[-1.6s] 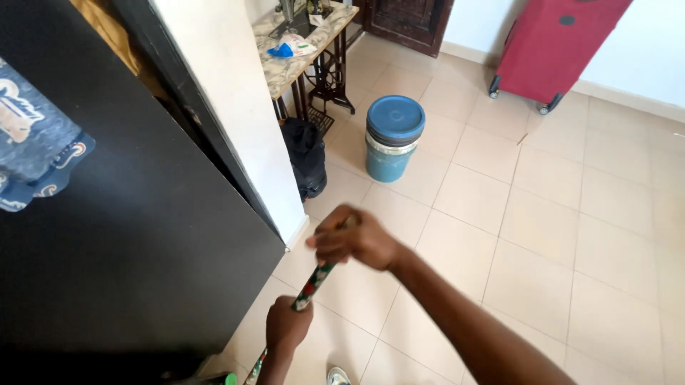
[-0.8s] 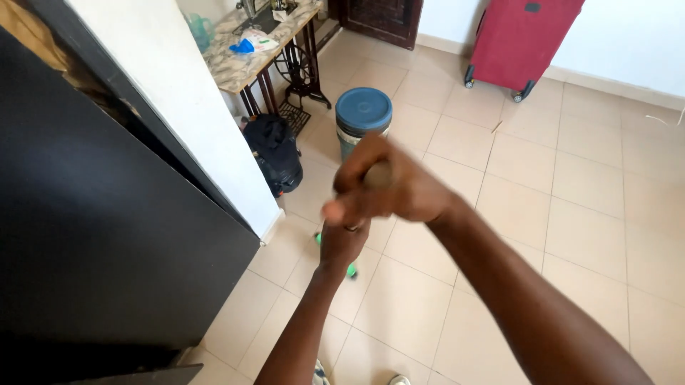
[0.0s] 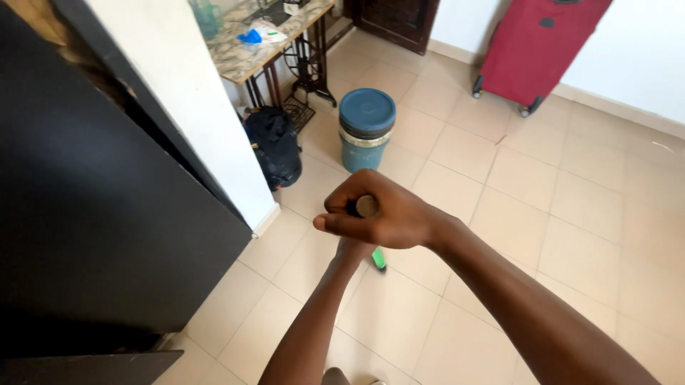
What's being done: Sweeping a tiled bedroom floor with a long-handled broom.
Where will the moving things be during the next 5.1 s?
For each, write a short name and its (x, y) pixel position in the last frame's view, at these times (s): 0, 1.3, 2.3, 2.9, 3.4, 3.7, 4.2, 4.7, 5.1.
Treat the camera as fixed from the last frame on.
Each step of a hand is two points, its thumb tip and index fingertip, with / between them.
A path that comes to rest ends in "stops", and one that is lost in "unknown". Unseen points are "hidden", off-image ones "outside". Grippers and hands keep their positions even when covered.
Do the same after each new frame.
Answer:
green broom with floral handle: (365, 235) (258, 121) (332, 139) (407, 211) (448, 257) (463, 366) (447, 284) outside (563, 272)
left hand: (390, 207)/(387, 206) (287, 123)/(280, 111) (364, 182)/(340, 183) (421, 251)/(407, 249) (468, 292)/(446, 285) outside (448, 327)/(437, 310) outside (558, 320)/(538, 313)
right hand: (318, 223)/(368, 225) (197, 61)/(219, 79) (341, 47)/(364, 67) (424, 132)/(408, 165) (523, 310)/(509, 312) outside (460, 338)/(429, 344) outside outside/(626, 309)

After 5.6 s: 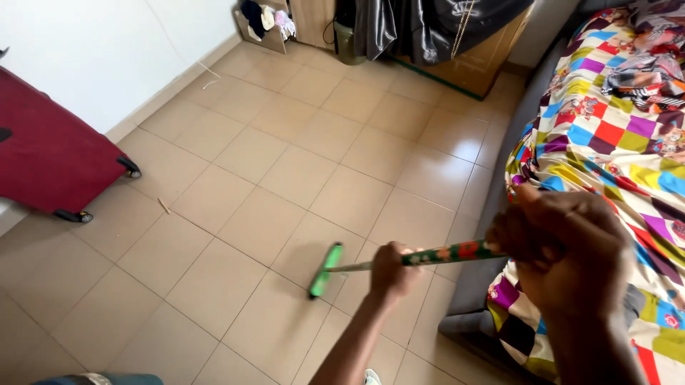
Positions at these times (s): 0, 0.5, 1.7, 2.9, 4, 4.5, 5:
green broom with floral handle: (405, 260) (327, 254) (426, 135) (347, 48) (290, 15) (289, 0) (242, 21)
left hand: (421, 249)/(409, 269) (352, 255)/(342, 269) (426, 157)/(423, 162) (358, 77)/(352, 78) (302, 44)/(300, 49) (300, 26)/(298, 32) (250, 50)/(246, 51)
right hand: (541, 187)/(561, 251) (360, 195)/(374, 229) (503, 38)/(504, 74) outside outside outside outside

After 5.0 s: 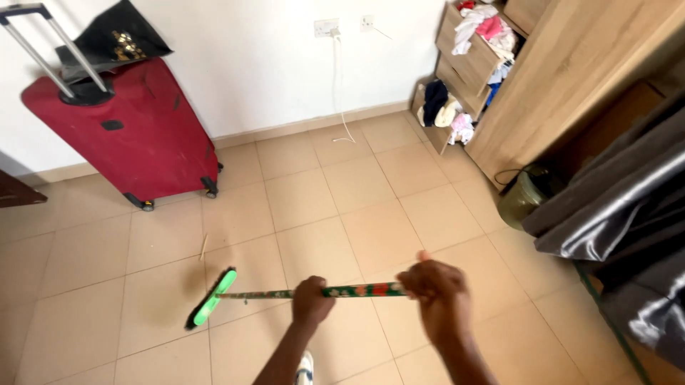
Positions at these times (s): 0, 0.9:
green broom with floral handle: (321, 292) (237, 210)
left hand: (330, 293)/(325, 288) (267, 222)/(266, 222)
right hand: (431, 258)/(434, 293) (265, 136)/(268, 164)

